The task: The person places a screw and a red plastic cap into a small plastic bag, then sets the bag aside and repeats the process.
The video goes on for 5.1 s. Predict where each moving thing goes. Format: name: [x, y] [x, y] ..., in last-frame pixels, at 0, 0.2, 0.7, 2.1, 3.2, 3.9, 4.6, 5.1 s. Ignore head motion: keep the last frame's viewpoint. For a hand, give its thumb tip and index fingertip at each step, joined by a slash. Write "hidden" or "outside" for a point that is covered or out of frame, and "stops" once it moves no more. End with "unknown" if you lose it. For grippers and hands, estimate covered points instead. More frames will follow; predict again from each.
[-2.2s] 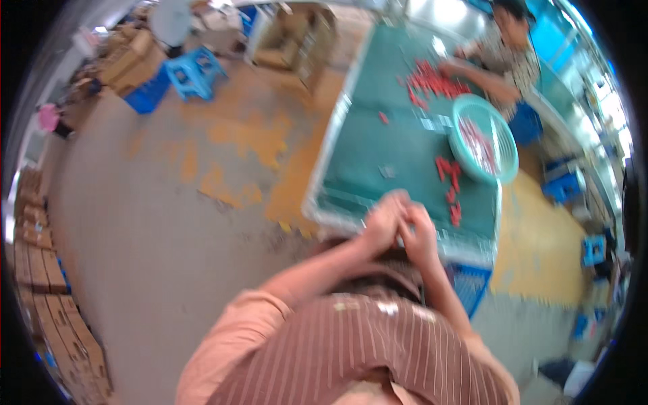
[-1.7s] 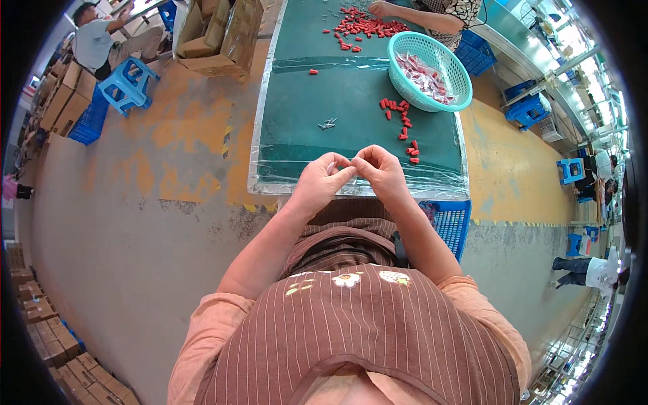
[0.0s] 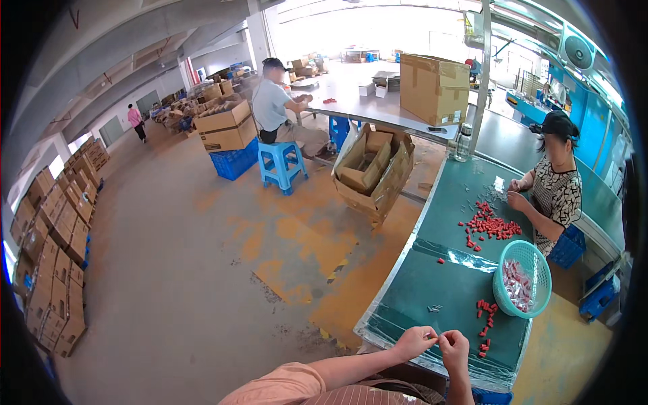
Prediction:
small clear plastic bag: [437, 335] [437, 334] [439, 341] [413, 323] [429, 328] [431, 328] [425, 335] [436, 329]
bunch of empty clear bags: hidden hidden hidden [393, 325] [420, 319] [418, 317] [413, 328] [422, 324]
red plastic cap: [482, 354] [482, 354] [482, 354] [482, 354] [482, 354] [482, 354] [482, 346] [457, 336]
small metal screw: [434, 309] [434, 309] [434, 309] [432, 304] [433, 326] hidden hidden hidden
left hand: [438, 340]/[434, 339] [437, 341]/[434, 341] [438, 350]/[434, 350] [405, 327]/[403, 329] [431, 325]/[426, 327] [427, 325]/[425, 327] [423, 331]/[420, 334] [430, 328]/[426, 329]
right hand: [442, 338]/[443, 340] [442, 341]/[441, 343] [442, 350]/[442, 351] [439, 307]/[439, 306] [433, 329]/[434, 326] [439, 334]/[437, 333] [482, 348]/[484, 344] [458, 340]/[460, 335]

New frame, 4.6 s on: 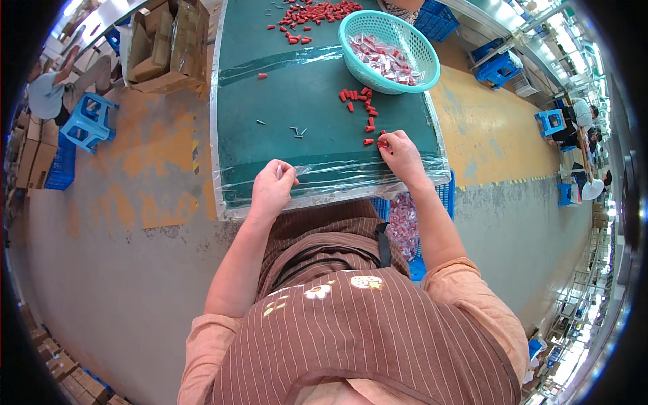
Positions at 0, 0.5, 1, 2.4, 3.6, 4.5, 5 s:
small clear plastic bag: [301, 171] [307, 156] [315, 170] [311, 165] [314, 175] [316, 166] [317, 168]
red plastic cap: [383, 144] [343, 150] [324, 167] [315, 156] hidden [317, 173] [322, 167]
left hand: [294, 169]/[293, 173] [300, 160]/[296, 164] [314, 166]/[311, 169] [309, 161]/[307, 165] [315, 166]/[313, 171] [312, 170]/[309, 173] [310, 165]/[310, 168]
right hand: [384, 148]/[383, 142] [343, 156]/[343, 149] [322, 173]/[323, 168] [323, 164]/[318, 157] [326, 174]/[323, 169] [329, 156]/[329, 153] [326, 161]/[325, 161]

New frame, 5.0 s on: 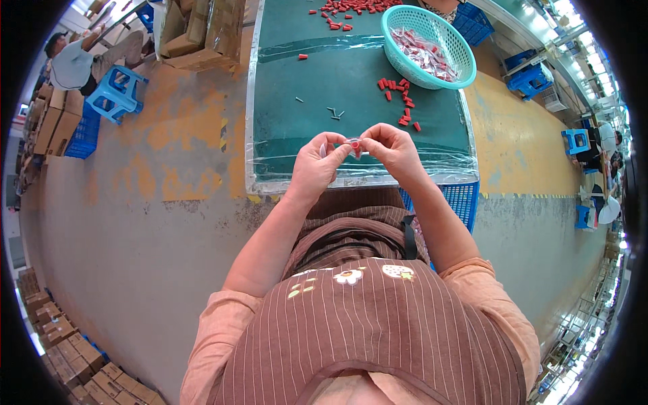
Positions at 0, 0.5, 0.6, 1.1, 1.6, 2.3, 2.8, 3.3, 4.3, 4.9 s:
small clear plastic bag: [355, 148] [356, 143] [356, 142] [358, 149] [355, 141] [478, 211] hidden hidden hidden hidden
bunch of empty clear bags: [323, 150] [322, 142] [325, 140] hidden hidden [348, 171] hidden hidden hidden hidden
red plastic cap: [357, 151] [356, 142] hidden hidden hidden [476, 212] hidden hidden hidden hidden
red plastic cap: [355, 145] hidden hidden hidden hidden [480, 214] hidden hidden hidden hidden
left hand: [349, 144]/[348, 147] [351, 139]/[349, 141] [352, 138]/[351, 139] [353, 147]/[352, 149] [352, 140]/[351, 143] [356, 143]/[374, 148] [359, 147]/[365, 133] [357, 145]/[361, 137] [347, 135]/[349, 142] [334, 143]/[331, 142]
right hand: [364, 143]/[363, 143] [363, 139]/[363, 140] [360, 140]/[360, 140] [363, 150]/[366, 147] [361, 143]/[363, 141] [482, 195]/[482, 194] [356, 164]/[357, 156] [355, 156]/[355, 156] [353, 143]/[356, 143] [360, 139]/[360, 131]

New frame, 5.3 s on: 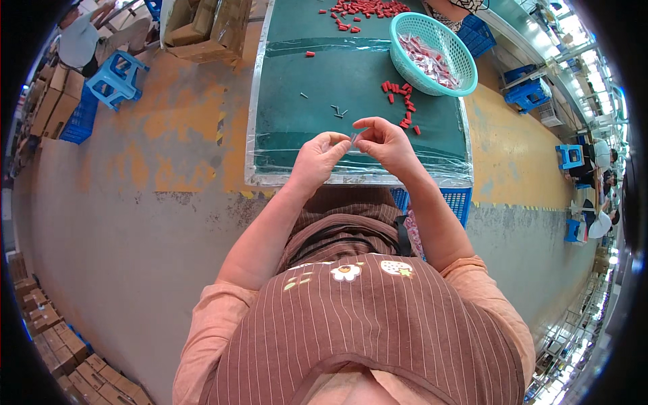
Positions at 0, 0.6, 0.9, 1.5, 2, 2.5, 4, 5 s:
small clear plastic bag: [354, 139] [346, 136] [338, 145] [344, 141] [313, 136] [326, 143] [347, 146] [355, 145]
small metal screw: [344, 112] [344, 112] [344, 112] [344, 112] hidden hidden [347, 141] hidden
left hand: [347, 145]/[350, 142] [343, 146]/[342, 152] [348, 155]/[342, 156] [336, 148]/[332, 153] [305, 140]/[303, 143] [311, 147]/[309, 147] [345, 141]/[342, 143] [353, 140]/[350, 142]
right hand: [359, 144]/[356, 128] [358, 143]/[362, 135] [352, 151]/[351, 149] [348, 155]/[348, 153] [348, 118]/[348, 117] [343, 108]/[345, 106] [353, 142]/[353, 139] [368, 145]/[364, 139]

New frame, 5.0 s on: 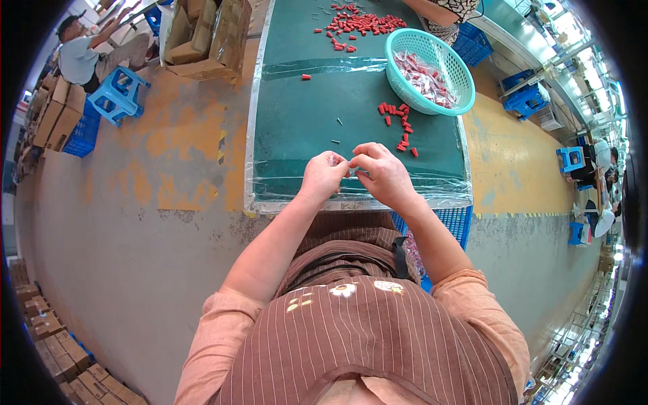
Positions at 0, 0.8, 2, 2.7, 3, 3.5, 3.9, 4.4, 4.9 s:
bunch of empty clear bags: hidden hidden hidden [325, 167] [324, 167] [335, 172] stops
red plastic cap: [414, 152] hidden hidden [340, 168] [343, 169] [349, 178] [355, 185] [359, 174] hidden
red plastic cap: [401, 148] [390, 144] [323, 134] stops
left hand: [348, 165]/[346, 168] [343, 175]/[341, 177] [331, 169]/[329, 172] [340, 166]/[338, 169] [341, 164]/[340, 170] [351, 171]/[353, 170] stops
right hand: [363, 171]/[359, 166] [396, 147]/[398, 143] [360, 166]/[361, 163] [352, 166]/[348, 157] [352, 173]/[349, 164] [356, 174]/[358, 170] [364, 178]/[366, 172] [368, 166]/[370, 160] [365, 172]/[365, 165]

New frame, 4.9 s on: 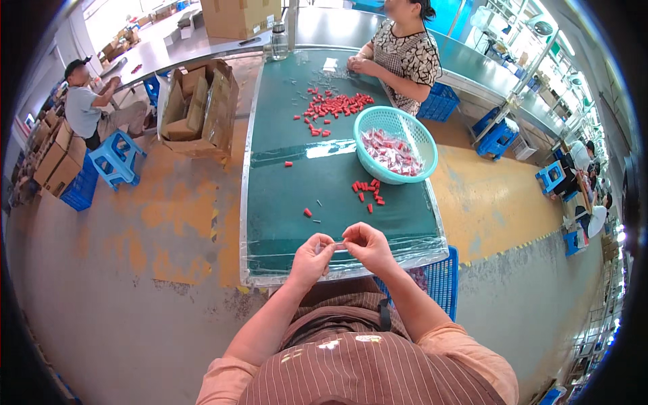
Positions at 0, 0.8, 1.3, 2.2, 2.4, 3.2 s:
bunch of empty clear bags: [317, 248] [334, 260] [329, 259] [319, 256] hidden hidden
left hand: [335, 245]/[335, 246] [334, 232]/[347, 231] [327, 244]/[333, 235] [338, 248]/[336, 254] [337, 250]/[335, 257] [328, 245]/[327, 244]
right hand: [346, 244]/[346, 238] [386, 262]/[386, 250] [333, 256]/[336, 254] [350, 239]/[348, 241] [359, 228]/[355, 227] [338, 243]/[337, 243]

